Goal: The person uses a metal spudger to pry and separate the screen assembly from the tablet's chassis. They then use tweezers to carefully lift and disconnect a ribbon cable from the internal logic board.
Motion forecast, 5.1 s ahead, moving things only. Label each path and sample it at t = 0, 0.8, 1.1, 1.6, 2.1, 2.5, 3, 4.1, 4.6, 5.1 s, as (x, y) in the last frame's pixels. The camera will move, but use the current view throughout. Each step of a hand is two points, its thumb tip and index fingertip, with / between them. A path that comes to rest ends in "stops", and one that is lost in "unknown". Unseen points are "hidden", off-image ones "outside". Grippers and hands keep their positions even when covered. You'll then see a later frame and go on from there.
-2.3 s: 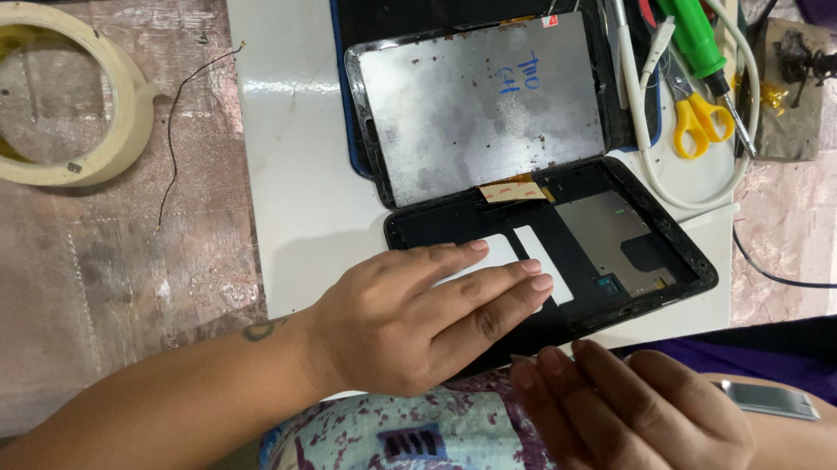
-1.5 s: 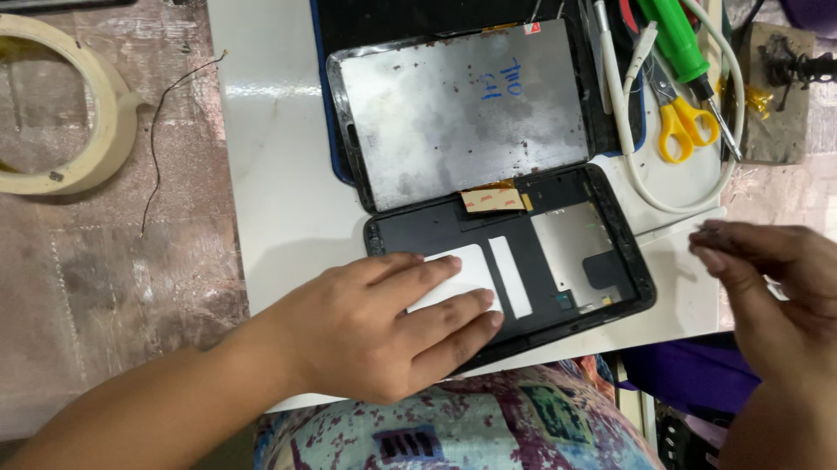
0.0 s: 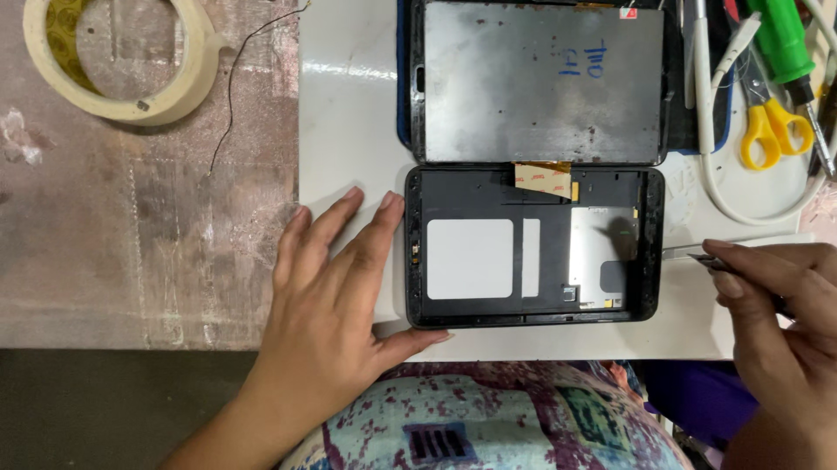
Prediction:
black tablet chassis: (534, 245) (529, 237) (529, 237) (529, 237) (529, 237) (529, 237) (539, 236) (590, 189) (595, 183) (586, 180)
silver-backed tablet screen assembly: (539, 82) (539, 82) (539, 82) (539, 82) (539, 82) (539, 82) (543, 71) (449, 128) (443, 124) (441, 126)
flat metal blade pry tool: (732, 272) (547, 276) (519, 278) (496, 282) (480, 287) (627, 295) (592, 344) (673, 246) (758, 281) (796, 250)
curved metal tweezers: (745, 244) (745, 244) (745, 244) (745, 244) (745, 244) (745, 244) (745, 244) hidden (716, 269) (751, 227)
left hand: (449, 346)/(386, 205) (454, 348)/(400, 216) (454, 345)/(403, 216) (452, 348)/(401, 217) (452, 345)/(401, 217) (425, 314)/(379, 190) (519, 37)/(484, 9) (431, 189)/(346, 78) (506, 325)/(514, 259) (524, 330)/(537, 261)
right hand: (732, 277)/(723, 250) (570, 287)/(535, 250) (550, 292)/(512, 258) (531, 295)/(494, 265) (519, 300)/(479, 270) (588, 337)/(603, 267) (586, 322)/(563, 299) (679, 204)/(656, 197) (707, 272)/(741, 243) (743, 253)/(760, 220)

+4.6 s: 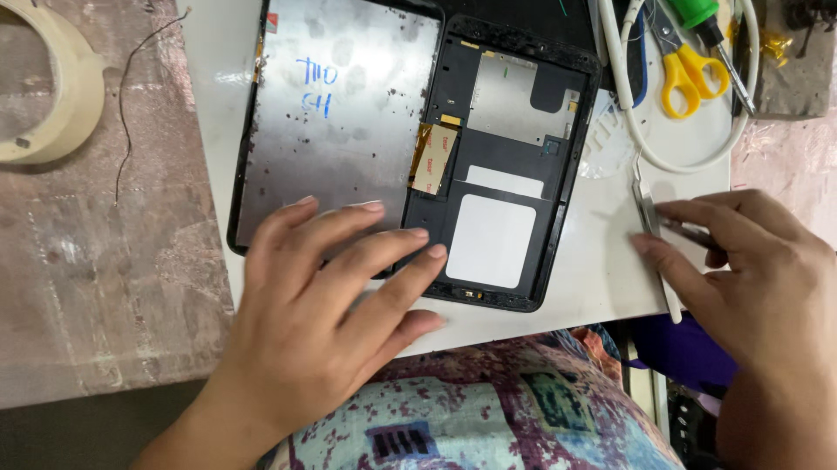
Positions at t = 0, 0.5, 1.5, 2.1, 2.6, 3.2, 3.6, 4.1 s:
flat metal blade pry tool: (693, 235) (720, 199) (624, 269) (655, 196) (631, 255) (614, 297) (574, 322) (632, 312)
curved metal tweezers: (651, 228) (672, 184) (693, 184) stops
left hand: (438, 327)/(431, 260) (465, 325)/(465, 254) (480, 312)/(478, 245) stops
right hand: (645, 233)/(673, 198) (673, 210)/(683, 174) (613, 317)/(562, 292) (590, 325)/(588, 307) (685, 260)/(616, 229) (638, 317)/(613, 275) (586, 339)/(565, 297) (554, 331)/(534, 293)

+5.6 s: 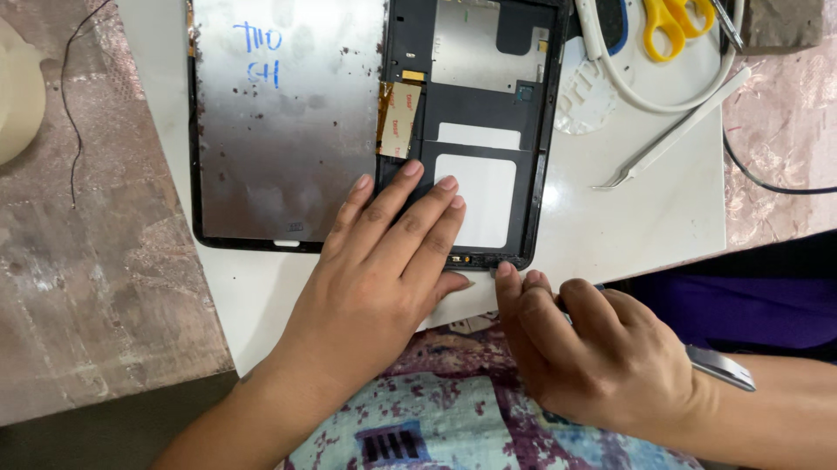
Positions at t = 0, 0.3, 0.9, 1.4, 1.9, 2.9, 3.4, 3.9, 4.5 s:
flat metal blade pry tool: (654, 342) (644, 331) (644, 333) (594, 295) (524, 276) (516, 278) (513, 270) (618, 236) (680, 237)
left hand: (468, 286)/(459, 205) (470, 291)/(460, 203) (461, 270)/(460, 196) (462, 273)/(464, 199) (461, 281)/(462, 209) (465, 271)/(456, 208) (469, 267)/(451, 206) (475, 275)/(472, 205) (473, 281)/(476, 209)
right hand: (535, 290)/(511, 265) (533, 274)/(509, 258) (538, 276)/(512, 256) (530, 290)/(514, 266) (516, 286)/(551, 300) (509, 290)/(517, 310) (510, 285)/(514, 297) (613, 269)/(601, 215) (592, 281)/(557, 245)

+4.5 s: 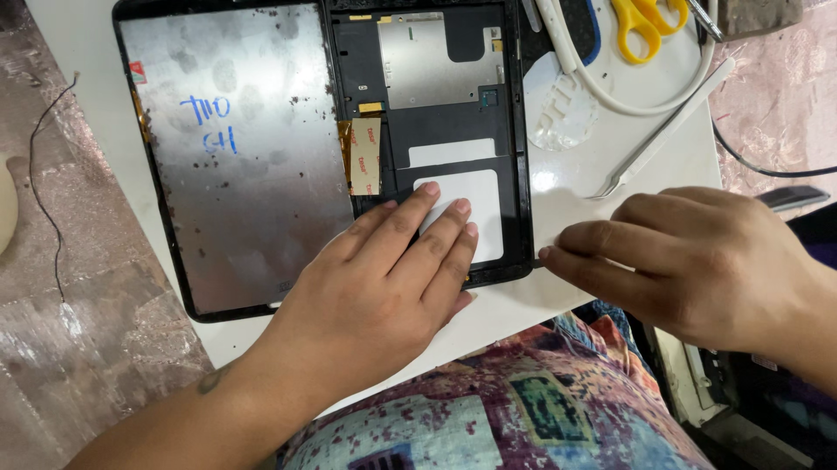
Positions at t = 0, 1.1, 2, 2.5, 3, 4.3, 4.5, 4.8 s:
flat metal blade pry tool: (680, 227) (712, 192) (689, 246) (677, 235) (689, 243) (597, 229) stops
left hand: (472, 302)/(464, 229) (468, 303)/(461, 231) (472, 307)/(464, 241) (475, 307)/(466, 237) (480, 304)/(463, 235) (474, 304)/(463, 235) (480, 308)/(482, 214) (487, 307)/(499, 204)
right hand: (596, 282)/(554, 250) (550, 295)/(562, 269) (583, 258)/(568, 244) (562, 233)/(580, 221) (558, 237)/(569, 225) (544, 224)/(551, 221) (540, 227)/(545, 223) (538, 229)/(540, 224)

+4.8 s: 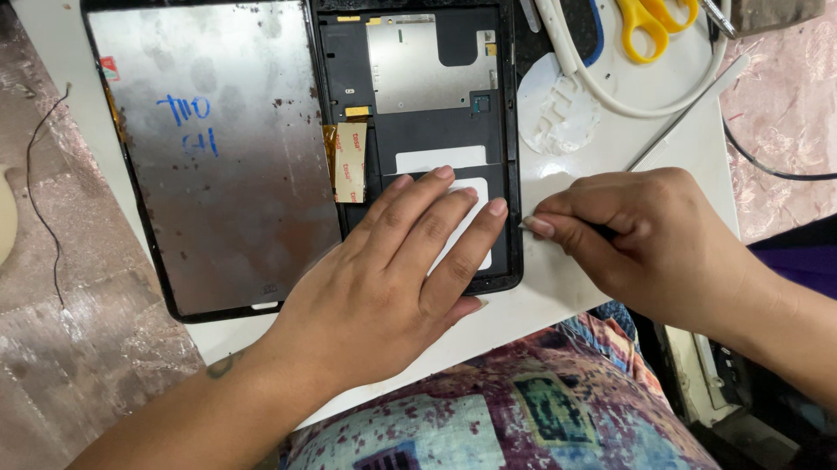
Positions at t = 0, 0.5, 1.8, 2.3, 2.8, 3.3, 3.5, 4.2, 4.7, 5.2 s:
flat metal blade pry tool: (598, 231) (586, 219) (663, 271) (674, 271) (584, 234) (671, 261) (679, 275) (700, 286) (703, 281) (701, 274)
curved metal tweezers: (680, 120) (680, 120) (680, 120) (680, 120) (680, 120) (691, 145) (681, 147) (706, 155) stops
left hand: (487, 309)/(497, 205) (485, 311)/(503, 210) (447, 308)/(542, 187) (455, 298)/(542, 183) (451, 301)/(530, 204) (452, 302)/(540, 208) (456, 299)/(541, 206) (463, 299)/(548, 205) (464, 294)/(557, 200) (469, 295)/(557, 200)
right hand: (539, 230)/(543, 225) (534, 226)/(534, 228) (552, 270)/(555, 254) (558, 274)/(542, 249) (527, 248)/(544, 254) (551, 267)/(560, 252) (554, 279)/(567, 266) (574, 294)/(568, 271) (573, 281)/(557, 255) (576, 277)/(560, 249)

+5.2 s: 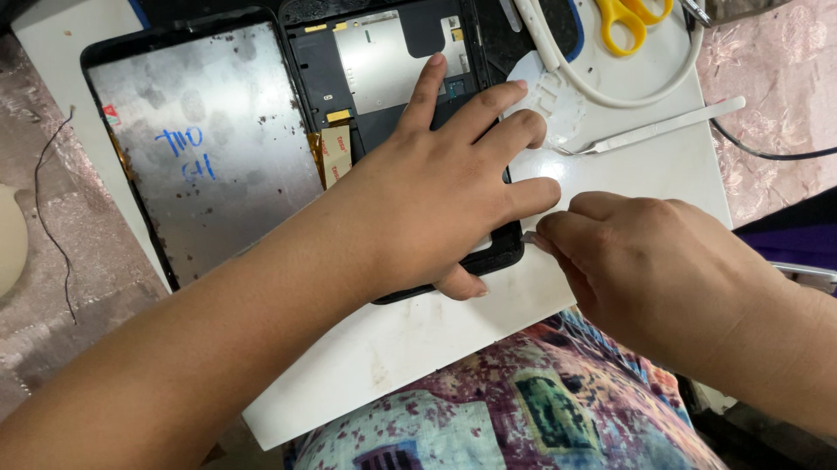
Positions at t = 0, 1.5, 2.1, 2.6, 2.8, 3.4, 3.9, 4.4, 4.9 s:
black tablet chassis: (405, 136) (401, 125) (411, 138) (411, 138) (411, 138) (411, 138) (403, 156) (420, 190) (425, 202)
silver-backed tablet screen assembly: (213, 168) (213, 168) (213, 168) (213, 168) (213, 168) (213, 168) (213, 168) (214, 173) (228, 188)
flat metal blade pry tool: (693, 260) (554, 251) (675, 237) (676, 220) (684, 192) (707, 159) (724, 190) outside (750, 4)
left hand: (463, 292)/(543, 193) (459, 293)/(525, 214) (460, 285)/(485, 213) (489, 309)/(480, 206) (484, 306)/(478, 205) (477, 313)/(481, 154) (471, 327)/(467, 159) (443, 368)/(471, 204) (458, 386)/(452, 210)
right hand: (568, 270)/(551, 242) (523, 264)/(532, 279) (620, 277)/(570, 249) (579, 288)/(559, 251) (591, 293)/(543, 262) (579, 292)/(555, 264) (608, 250)/(559, 224) (587, 10)/outside (553, 53)/(589, 37)

